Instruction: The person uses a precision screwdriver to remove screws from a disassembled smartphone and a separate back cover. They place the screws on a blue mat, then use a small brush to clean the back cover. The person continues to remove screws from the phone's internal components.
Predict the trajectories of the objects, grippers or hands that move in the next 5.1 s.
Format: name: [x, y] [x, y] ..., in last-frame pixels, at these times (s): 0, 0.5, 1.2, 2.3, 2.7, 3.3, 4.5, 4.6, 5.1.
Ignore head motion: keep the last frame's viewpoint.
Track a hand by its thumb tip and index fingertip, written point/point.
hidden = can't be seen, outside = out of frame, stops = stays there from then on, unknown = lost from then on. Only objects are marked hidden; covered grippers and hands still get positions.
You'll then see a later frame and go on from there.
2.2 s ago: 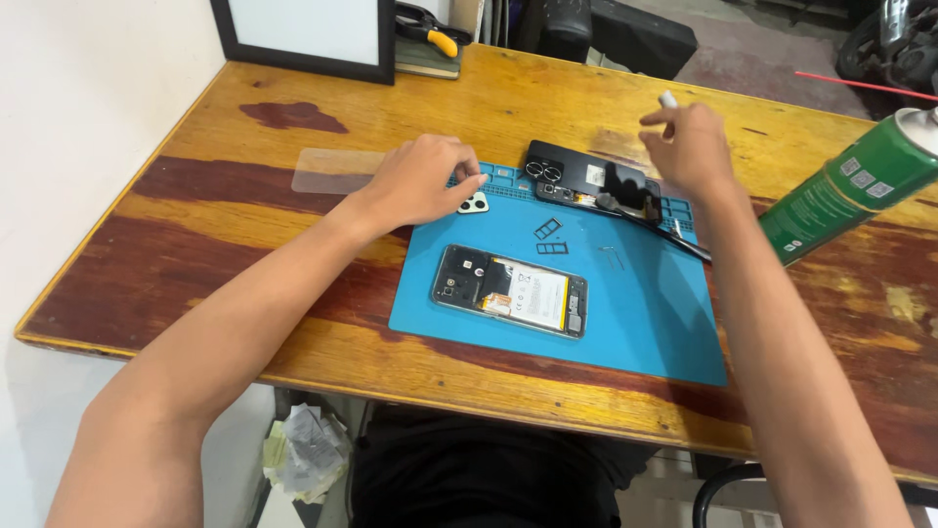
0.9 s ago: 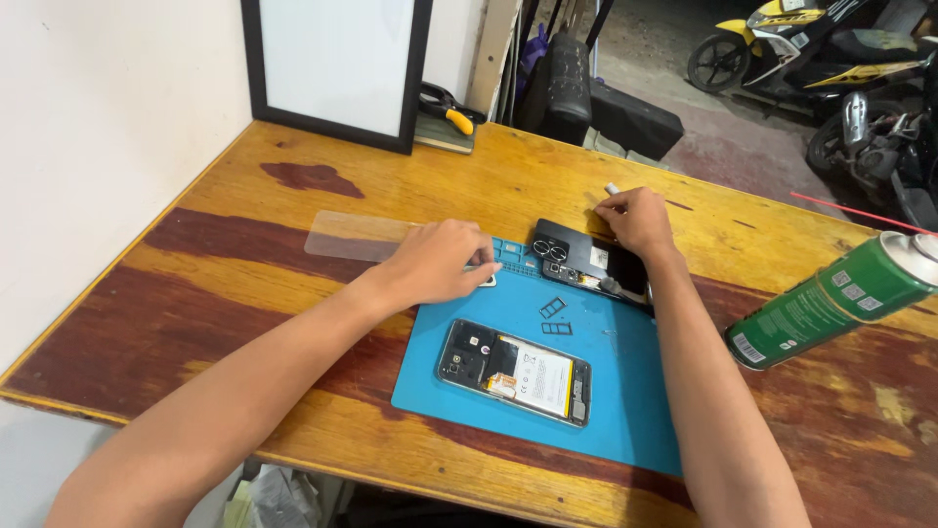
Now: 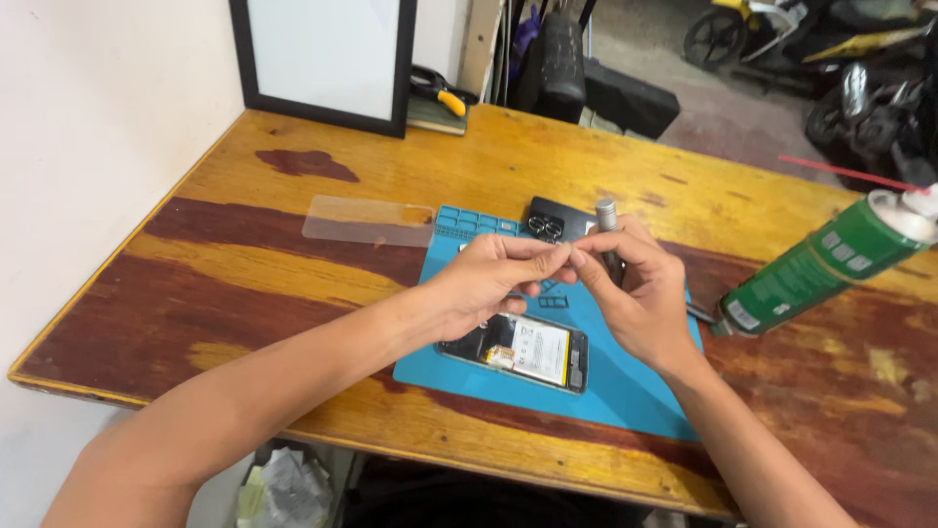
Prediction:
silver precision screwdriver: [608, 235] [629, 234] [659, 266] [658, 264] [657, 262] [649, 261] [531, 288] [529, 289] [514, 304]
left hand: [561, 253]/[574, 262] [541, 244]/[545, 260] [545, 270]/[552, 284] [549, 273]/[554, 289] [552, 273]/[556, 287] [555, 280]/[557, 287] [460, 344]/[481, 342] [457, 345]/[478, 340] [448, 355]/[475, 344]
right hand: [571, 257]/[569, 249] [610, 251]/[600, 225] [626, 270]/[712, 234] [630, 263]/[714, 238] [629, 261]/[714, 240] [622, 264]/[704, 228] [512, 308]/[551, 255] [511, 309]/[550, 257] [499, 324]/[531, 276]

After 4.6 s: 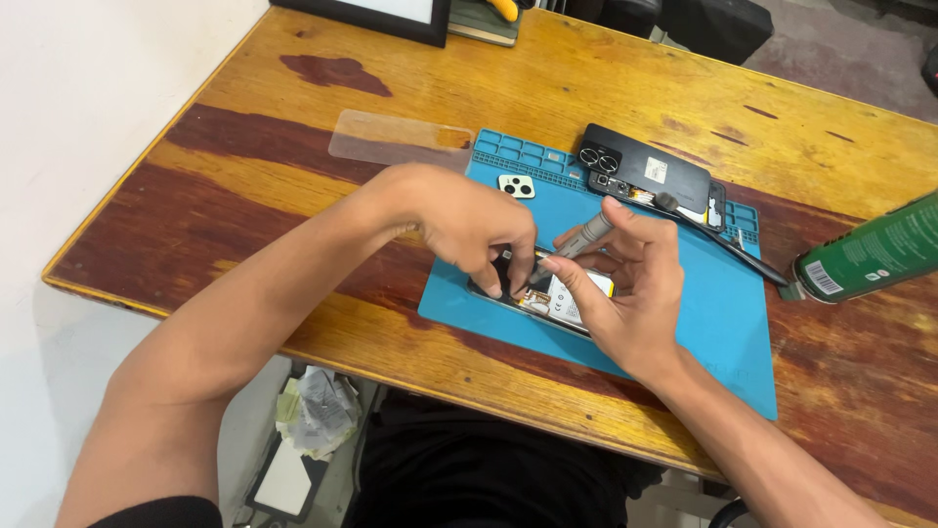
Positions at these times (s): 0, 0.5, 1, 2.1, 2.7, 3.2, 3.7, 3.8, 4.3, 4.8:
silver precision screwdriver: [577, 242] [560, 258] [546, 267] [546, 260] [548, 264] [596, 230] [614, 221] [618, 219] [635, 207] [707, 168]
white camera lens cover: [516, 186] [516, 186] [516, 186] [518, 187] [516, 213] [499, 277] [499, 282] stops
left hand: [490, 298]/[513, 295] [479, 308]/[509, 299] [479, 298]/[510, 295] [506, 199]/[514, 165] [506, 206]/[514, 194] [487, 274]/[492, 259] [490, 284]/[515, 251] [493, 295]/[520, 266] [491, 290]/[505, 274] [528, 234]/[523, 220]
right hand: [554, 264]/[607, 206] [539, 280]/[584, 227] [526, 294]/[563, 239] [567, 308]/[570, 237] [541, 297]/[568, 239] [586, 249]/[611, 193] [600, 238]/[620, 180] [601, 237]/[623, 177] [622, 222]/[641, 160] [706, 185]/[722, 127]

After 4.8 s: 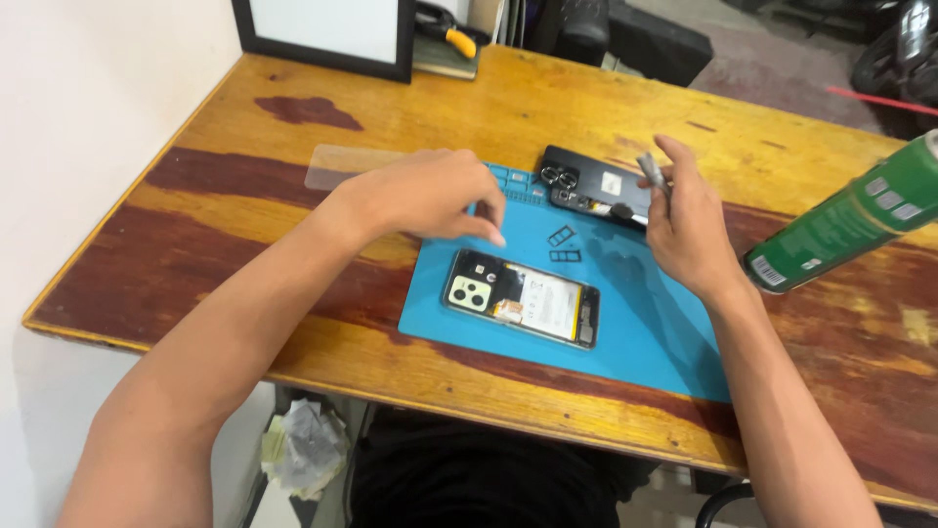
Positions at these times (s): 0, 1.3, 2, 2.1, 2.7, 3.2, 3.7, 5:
silver precision screwdriver: [652, 173] [657, 210] [651, 215] [649, 216] [671, 207] [641, 224] [649, 223] [649, 233]
opened smartphone with exposed battery: [520, 299] [502, 261] [388, 173] [381, 173] [379, 186] [415, 181] stops
dark phone back cover: [599, 182] [599, 182] [599, 182] [599, 182] [599, 182] [595, 196] [603, 198] [557, 144]
white camera lens cover: [469, 293] hidden [337, 181] [330, 180] [326, 191] [325, 183] stops
small black brush: [630, 217] hidden hidden hidden [657, 205] hidden hidden [692, 193]
left hand: [495, 243]/[490, 230] [477, 287]/[476, 228] [379, 192]/[379, 133] [366, 194]/[367, 141] [390, 198]/[382, 135] [532, 271]/[538, 231] [501, 230]/[488, 214] [503, 136]/[495, 135]
right hand: [653, 188]/[661, 135] [625, 213]/[649, 188] [614, 240]/[633, 211] [614, 240]/[634, 212] [652, 208]/[670, 185] [612, 232]/[627, 206] [626, 236]/[631, 209] [624, 261]/[630, 244]

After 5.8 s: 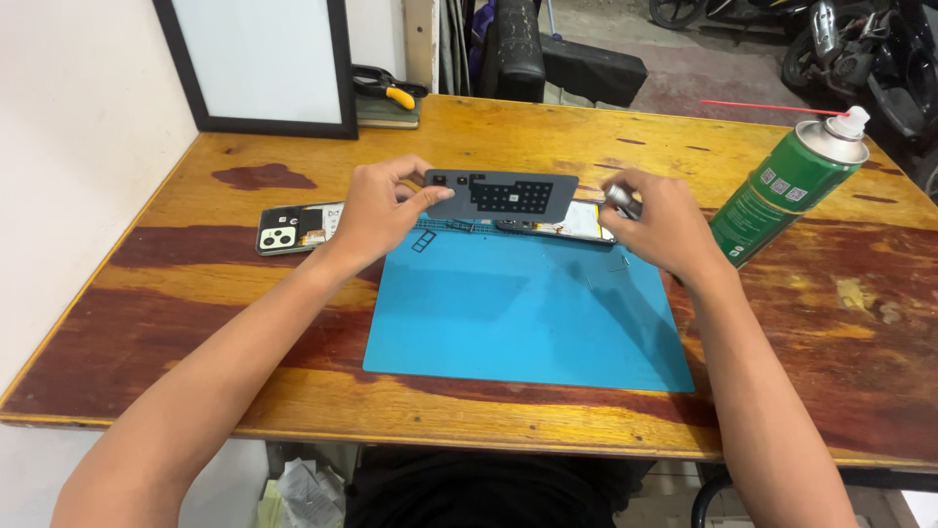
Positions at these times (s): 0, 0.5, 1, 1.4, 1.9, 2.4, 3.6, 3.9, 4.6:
silver precision screwdriver: [623, 199] [601, 252] [619, 216] [576, 226] [589, 230] [580, 248] [585, 241] [575, 242] [572, 239]
dark phone back cover: [500, 197] [488, 181] [498, 199] [510, 228] [526, 225] [521, 242] [525, 237] [513, 230] [508, 229]
left hand: [449, 193]/[440, 190] [440, 183]/[426, 185] [449, 198]/[435, 197] [449, 251]/[450, 203] [423, 243]/[422, 226] [415, 255]/[413, 236] [463, 242]/[464, 198] [471, 233]/[475, 221] [449, 225]/[461, 219]
right hand: [605, 220]/[607, 201] [590, 286]/[611, 272] [609, 238]/[624, 226] [563, 235]/[554, 219] [572, 237]/[569, 225] [596, 258]/[554, 241] [594, 248]/[552, 227] [583, 249]/[548, 229] [572, 249]/[543, 232]

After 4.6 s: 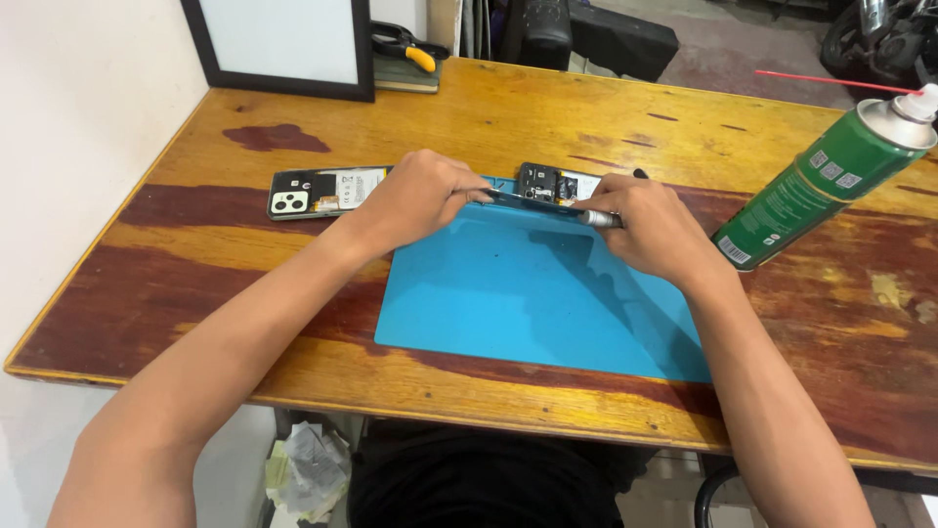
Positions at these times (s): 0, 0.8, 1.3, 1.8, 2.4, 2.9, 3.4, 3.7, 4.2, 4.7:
silver precision screwdriver: [602, 219] [582, 224] [582, 223] [562, 229] [581, 230] [615, 220] [615, 222] [598, 241] [593, 232] [606, 215]
dark phone back cover: [535, 204] [522, 205] [520, 204] [508, 215] [520, 223] [554, 211] [554, 209] [542, 226] [536, 220] [544, 210]
left hand: [474, 196]/[487, 191] [468, 200]/[480, 191] [459, 197]/[472, 190] [449, 206]/[464, 204] [461, 219]/[469, 213] [508, 216]/[516, 205] [500, 197]/[514, 186] [486, 208]/[501, 203] [481, 206]/[496, 201] [494, 192]/[511, 167]
right hand: [602, 229]/[571, 209] [592, 233]/[558, 210] [590, 234]/[553, 209] [572, 237]/[538, 217] [594, 249]/[555, 226] [620, 231]/[593, 212] [618, 230]/[597, 214] [618, 250]/[580, 237] [612, 240]/[570, 220] [588, 225]/[581, 199]

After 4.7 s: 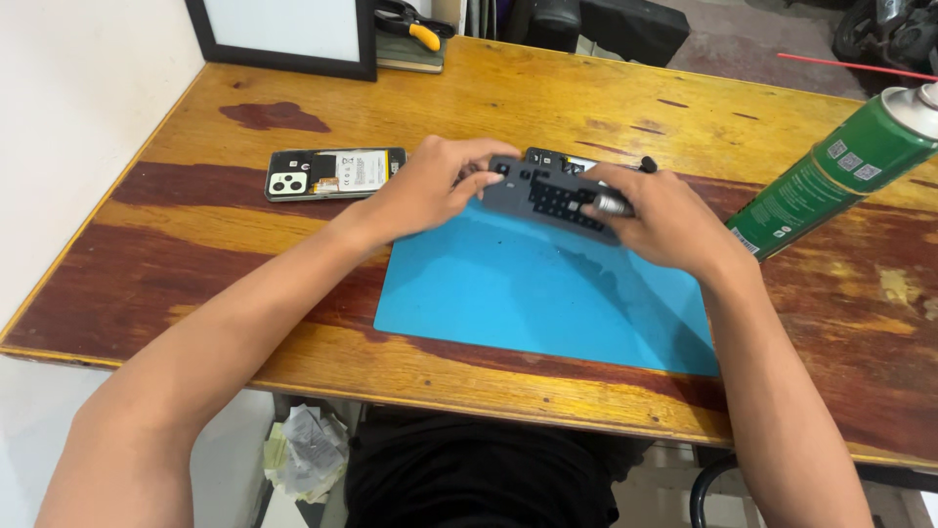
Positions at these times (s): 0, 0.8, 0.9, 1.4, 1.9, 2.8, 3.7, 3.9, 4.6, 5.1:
silver precision screwdriver: [613, 205] [621, 185] [620, 192] [619, 219] [607, 236] [578, 230] [552, 244] [567, 265] [536, 250] [541, 287]
dark phone back cover: [550, 199] [563, 191] [563, 192] [560, 209] [547, 221] [524, 219] [490, 234] [498, 264] [479, 243] [476, 291]
left hand: [498, 180]/[516, 154] [511, 180]/[516, 150] [509, 181]/[512, 155] [505, 197]/[516, 170] [469, 197]/[503, 191] [471, 216]/[493, 205] [435, 240]/[465, 230] [433, 274]/[463, 258] [411, 260]/[436, 241] [400, 304]/[413, 289]
right hand: [594, 216]/[587, 188] [597, 210]/[600, 202] [599, 215]/[601, 207] [601, 238]/[598, 225] [601, 250]/[587, 236] [605, 246]/[545, 218] [571, 253]/[516, 229] [588, 271]/[522, 260] [558, 256]/[503, 234] [565, 287]/[497, 272]

